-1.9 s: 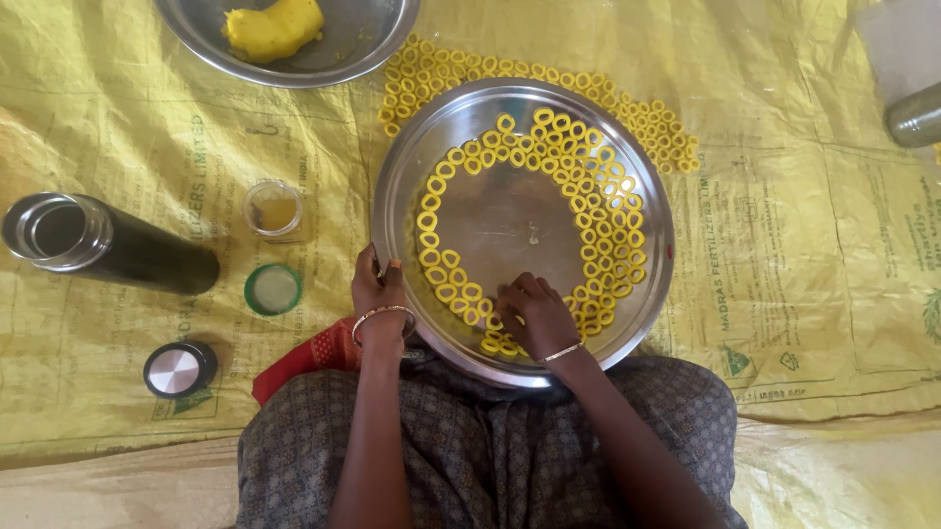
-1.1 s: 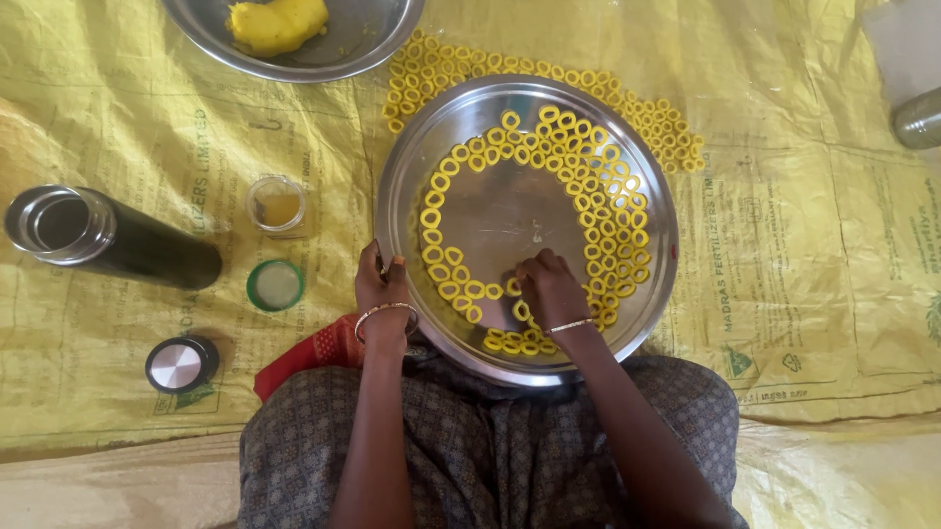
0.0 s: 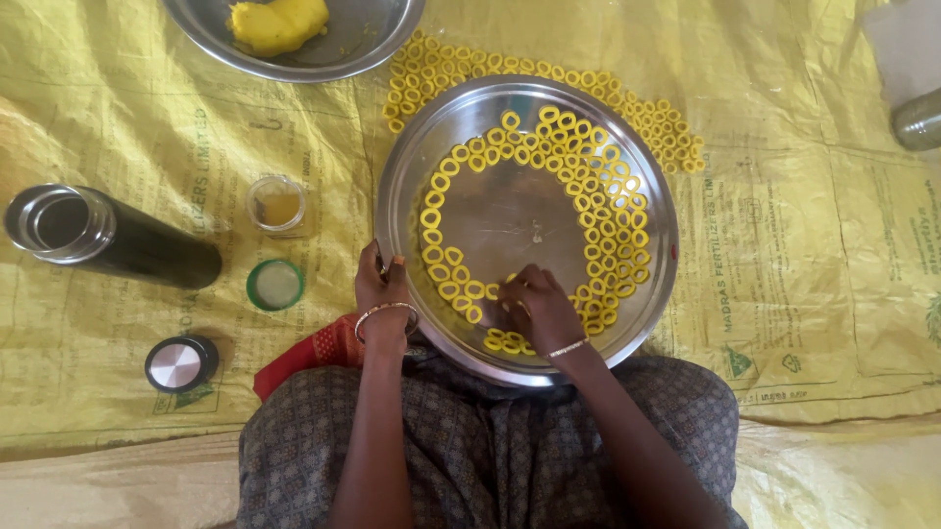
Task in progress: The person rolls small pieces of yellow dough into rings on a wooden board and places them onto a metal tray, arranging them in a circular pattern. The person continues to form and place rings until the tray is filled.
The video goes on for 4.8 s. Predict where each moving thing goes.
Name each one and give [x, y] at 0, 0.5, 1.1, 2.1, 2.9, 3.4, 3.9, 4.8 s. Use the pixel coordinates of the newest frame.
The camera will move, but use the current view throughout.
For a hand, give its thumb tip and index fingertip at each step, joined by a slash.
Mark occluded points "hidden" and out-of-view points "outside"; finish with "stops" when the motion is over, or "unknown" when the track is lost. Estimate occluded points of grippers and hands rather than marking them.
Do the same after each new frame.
right hand: [506, 307]/[498, 296] [507, 320]/[497, 309] [518, 334]/[489, 324] [494, 325]/[496, 319] [539, 329]/[511, 326] [536, 332]/[513, 326] [514, 326]/[508, 308] [549, 334]/[525, 328]

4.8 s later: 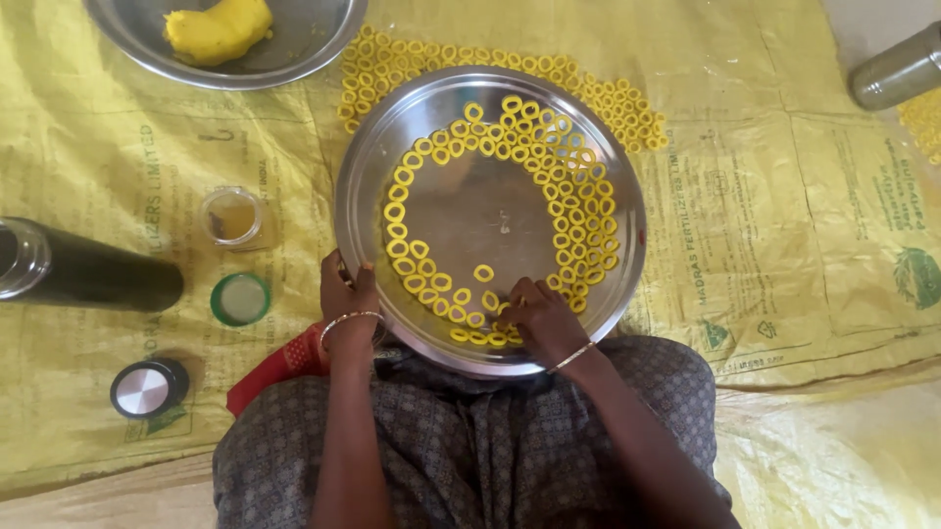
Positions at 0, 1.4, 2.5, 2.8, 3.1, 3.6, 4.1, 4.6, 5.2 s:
left hand: [370, 265]/[346, 253] [365, 260]/[340, 234] [366, 267]/[344, 244] stops
right hand: [522, 325]/[497, 322] [539, 305]/[516, 296] [510, 324]/[486, 320] [511, 319]/[490, 318] [540, 319]/[515, 312] [526, 323]/[503, 318] [537, 316]/[513, 307] [546, 321]/[522, 316] [586, 286]/[561, 276]

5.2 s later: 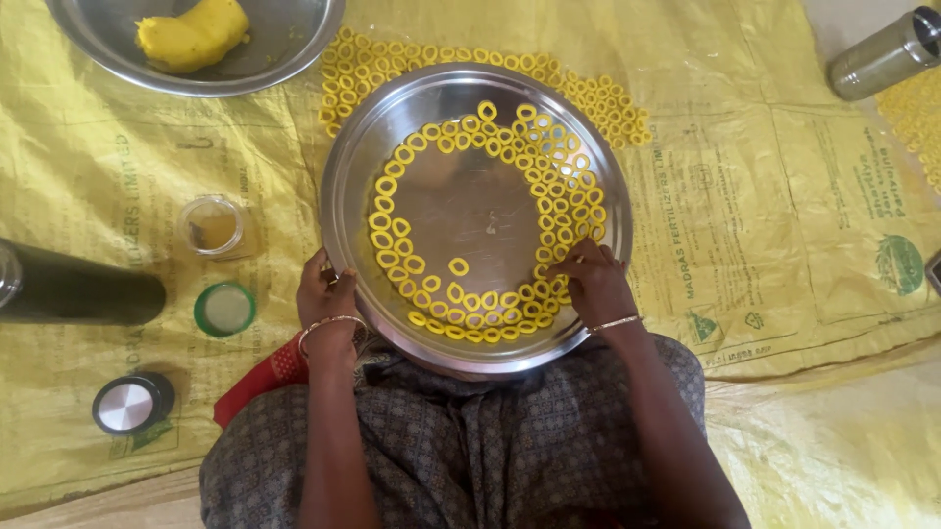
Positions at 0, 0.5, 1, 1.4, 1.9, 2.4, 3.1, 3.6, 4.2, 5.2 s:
right hand: [575, 285]/[550, 275] [532, 307]/[507, 292] [523, 304]/[494, 284] [509, 305]/[483, 286] [489, 307]/[465, 294] [465, 292]/[455, 280] [447, 294]/[439, 280] [443, 287]/[434, 275] [447, 287]/[438, 283] [442, 277]/[431, 267]

